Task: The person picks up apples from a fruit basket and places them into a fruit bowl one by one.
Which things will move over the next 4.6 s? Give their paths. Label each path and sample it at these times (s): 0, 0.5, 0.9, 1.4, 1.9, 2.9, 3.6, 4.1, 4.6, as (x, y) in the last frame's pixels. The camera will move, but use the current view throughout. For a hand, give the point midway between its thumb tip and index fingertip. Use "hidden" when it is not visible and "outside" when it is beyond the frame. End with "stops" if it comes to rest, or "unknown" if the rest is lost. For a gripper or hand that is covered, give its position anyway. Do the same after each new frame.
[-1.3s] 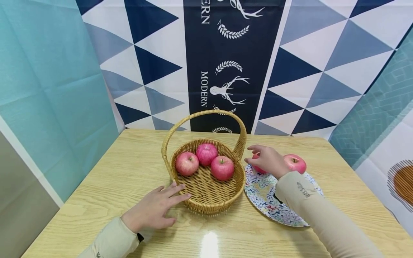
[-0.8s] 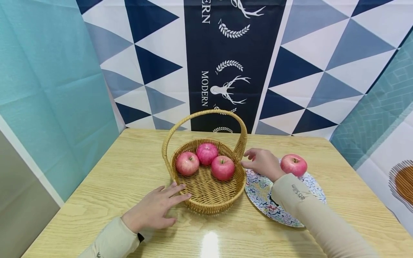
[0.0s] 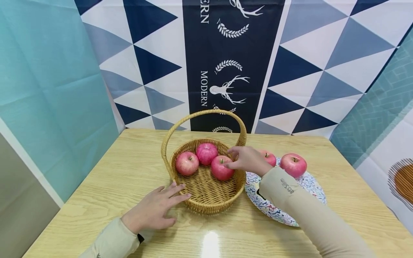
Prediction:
right hand: (233, 159) (226, 158) (221, 153) (222, 155) (220, 160) (223, 166) (222, 172) (220, 168) (223, 167)

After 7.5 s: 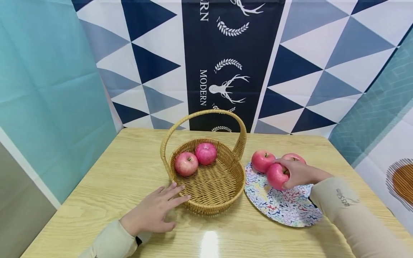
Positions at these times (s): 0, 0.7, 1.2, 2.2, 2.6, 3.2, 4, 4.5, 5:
red apple: (279, 176) (289, 182) (297, 185) (310, 186) (310, 185) (310, 184) (316, 185) stops
right hand: (284, 177) (291, 184) (299, 185) (313, 189) (313, 188) (312, 185) (311, 168) (293, 161) (270, 159)

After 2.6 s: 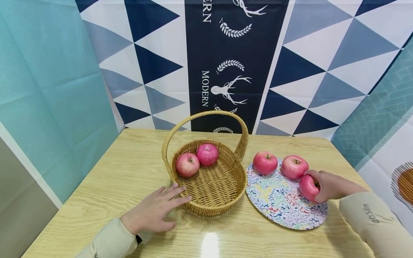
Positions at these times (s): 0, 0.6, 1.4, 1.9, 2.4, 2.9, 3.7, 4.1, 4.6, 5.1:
right hand: (315, 190) (314, 187) (313, 171) (295, 163) (271, 160) (257, 158) (238, 161) (224, 163) (215, 150) (212, 141)

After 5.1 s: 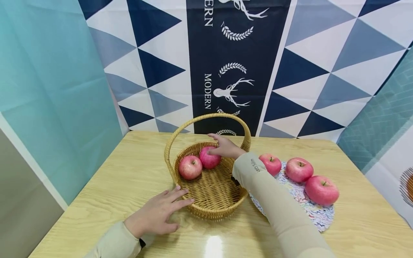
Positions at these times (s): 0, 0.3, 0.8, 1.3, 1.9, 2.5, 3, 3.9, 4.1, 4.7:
deep pink apple: (210, 158) (210, 158) (210, 157) (211, 159) (212, 159) (213, 158) (217, 157) (228, 162) (232, 162) (235, 164)
right hand: (214, 143) (214, 146) (213, 151) (215, 156) (216, 157) (218, 156) (222, 156) (233, 161) (236, 161) (241, 165)

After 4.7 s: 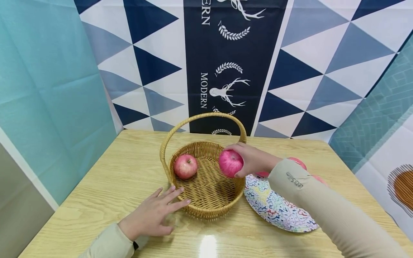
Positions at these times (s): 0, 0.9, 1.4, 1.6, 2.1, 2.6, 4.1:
deep pink apple: (231, 163) (246, 170) (258, 172) (259, 173) (261, 177) (260, 181) (259, 183)
right hand: (236, 164) (251, 170) (262, 173) (263, 174) (265, 178) (263, 182) (262, 185)

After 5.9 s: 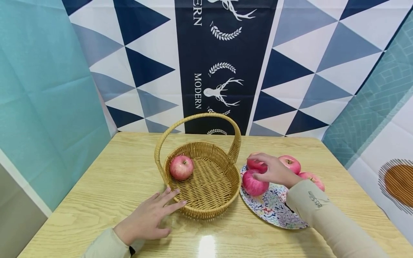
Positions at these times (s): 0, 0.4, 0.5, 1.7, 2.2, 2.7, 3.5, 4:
right hand: (257, 167) (252, 169) (251, 168) (225, 163) (210, 161) (195, 156) (188, 156) (187, 165)

